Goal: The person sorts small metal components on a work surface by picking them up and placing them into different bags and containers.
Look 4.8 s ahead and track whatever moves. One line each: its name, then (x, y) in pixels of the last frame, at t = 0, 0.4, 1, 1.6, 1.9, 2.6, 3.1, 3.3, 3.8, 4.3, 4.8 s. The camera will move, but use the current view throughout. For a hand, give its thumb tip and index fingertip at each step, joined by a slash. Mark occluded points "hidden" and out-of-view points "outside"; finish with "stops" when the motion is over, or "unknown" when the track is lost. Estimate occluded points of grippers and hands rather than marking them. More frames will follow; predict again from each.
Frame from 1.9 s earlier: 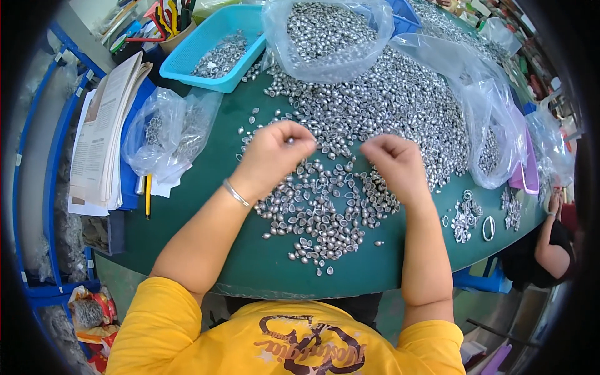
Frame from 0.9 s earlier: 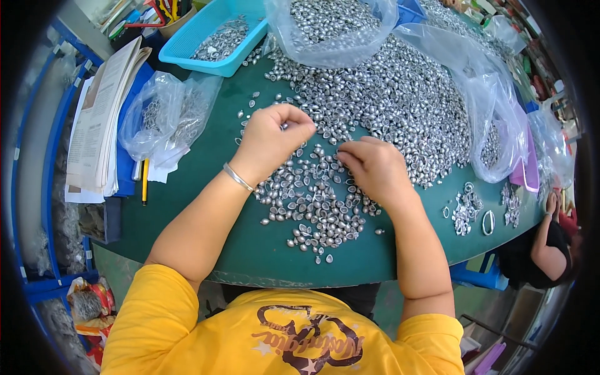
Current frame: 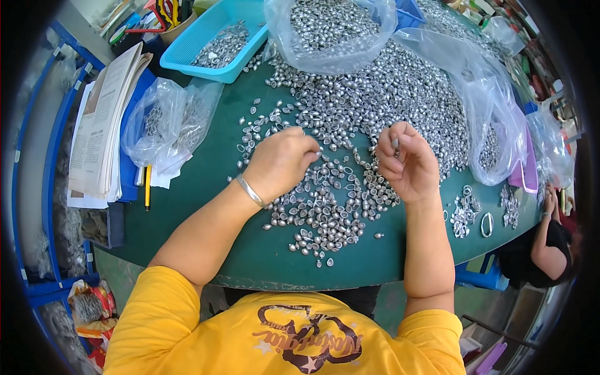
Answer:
handful of silver metal caps: hidden hidden hidden hidden (307, 119) (288, 125) (263, 103) (285, 119) hidden hidden hidden
left hand: (314, 159)/(314, 153) (309, 157)/(311, 152) (309, 144)/(309, 138) (308, 157)/(308, 151) (304, 125)/(307, 125) (311, 123)/(310, 124) (282, 102)/(282, 101) (294, 119)/(294, 115) (297, 99)/(297, 105) (244, 117)/(243, 112) (234, 106)/(236, 108)
right hand: (401, 135)/(399, 139) (368, 151)/(366, 148) (357, 175)/(356, 169) (358, 170)/(359, 165) (373, 154)/(365, 150) (329, 160)/(332, 156) (326, 131)/(327, 133) (309, 131)/(313, 128) (316, 139)/(317, 133) (276, 119)/(280, 118) (277, 110)/(278, 110)

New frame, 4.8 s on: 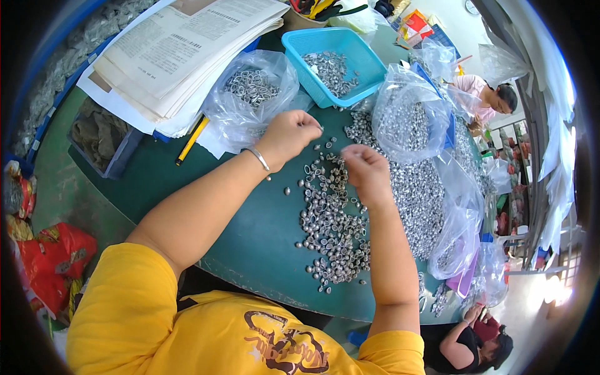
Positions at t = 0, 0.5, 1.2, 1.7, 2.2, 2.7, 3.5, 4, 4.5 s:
handful of silver metal caps: hidden hidden hidden hidden (298, 145) (298, 167) (293, 180) (291, 166) (304, 203)
handful of silver metal caps: hidden hidden hidden hidden (355, 180) (357, 186) (363, 214) (365, 230) (362, 234)
left hand: (320, 130)/(318, 132) (315, 151)/(314, 146) (320, 160)/(319, 155) (329, 137)/(326, 139) (320, 149)/(318, 150) (306, 179)/(304, 175) (291, 182)/(293, 178) (289, 171)/(293, 162) (315, 189)/(319, 202)
right hand: (345, 157)/(344, 156) (334, 145)/(334, 143) (331, 161)/(331, 161) (353, 162)/(347, 163) (345, 160)/(340, 159) (346, 170)/(343, 174) (310, 188)/(314, 180) (366, 210)/(358, 204) (369, 216)/(361, 209)

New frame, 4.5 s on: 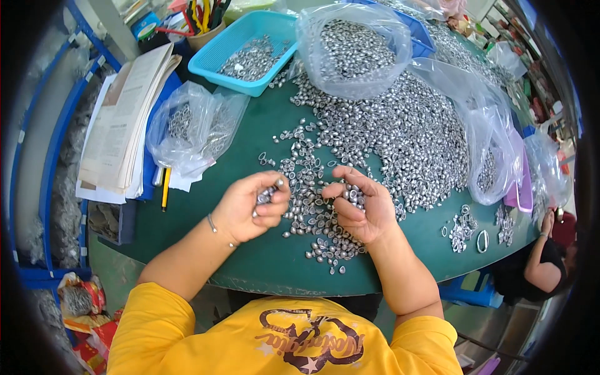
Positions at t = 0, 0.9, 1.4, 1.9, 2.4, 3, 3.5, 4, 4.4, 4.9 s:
handful of silver metal caps: (267, 194) (344, 49) hidden hidden hidden hidden hidden hidden hidden hidden
handful of silver metal caps: hidden hidden hidden hidden (356, 229) (354, 220) (349, 215) (342, 210) hidden hidden
handful of silver metal caps: hidden hidden hidden hidden (432, 246) hidden hidden hidden (404, 226) hidden
left hand: (274, 175)/(281, 186) (335, 34)/(350, 39) (307, 174)/(308, 165) (346, 224)/(352, 222) (358, 227)/(356, 222) (370, 225)/(366, 223) (361, 225)/(363, 220) (360, 195)/(361, 194) (360, 217)/(363, 215) (368, 213)/(371, 208)
right hand: (353, 173)/(338, 170) (361, 209)/(375, 195) (412, 220)/(415, 215) (373, 239)/(375, 235) (431, 250)/(425, 242) (385, 238)/(385, 230) (392, 225)/(387, 224) (381, 225)/(384, 218) (387, 223)/(391, 219) (381, 225)/(382, 220)

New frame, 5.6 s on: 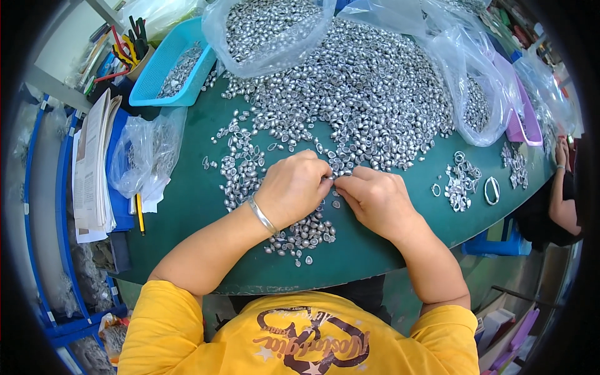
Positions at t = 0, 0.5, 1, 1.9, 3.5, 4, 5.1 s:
handful of silver metal caps: hidden (275, 155) (296, 167) (292, 169) hidden (291, 144) (320, 172)
handful of silver metal caps: hidden hidden (405, 168) hidden hidden (400, 163) (391, 167)
left hand: (327, 181)/(327, 174) (299, 161)/(301, 156) (320, 174)/(319, 172) (324, 174)/(324, 170) (317, 143)/(312, 136) (310, 139)/(319, 137) (329, 182)/(331, 172)
right hand: (346, 190)/(345, 184) (340, 175)/(339, 171) (393, 149)/(390, 151) (363, 187)/(363, 182) (350, 171)/(355, 171) (397, 146)/(392, 151) (379, 148)/(377, 152)

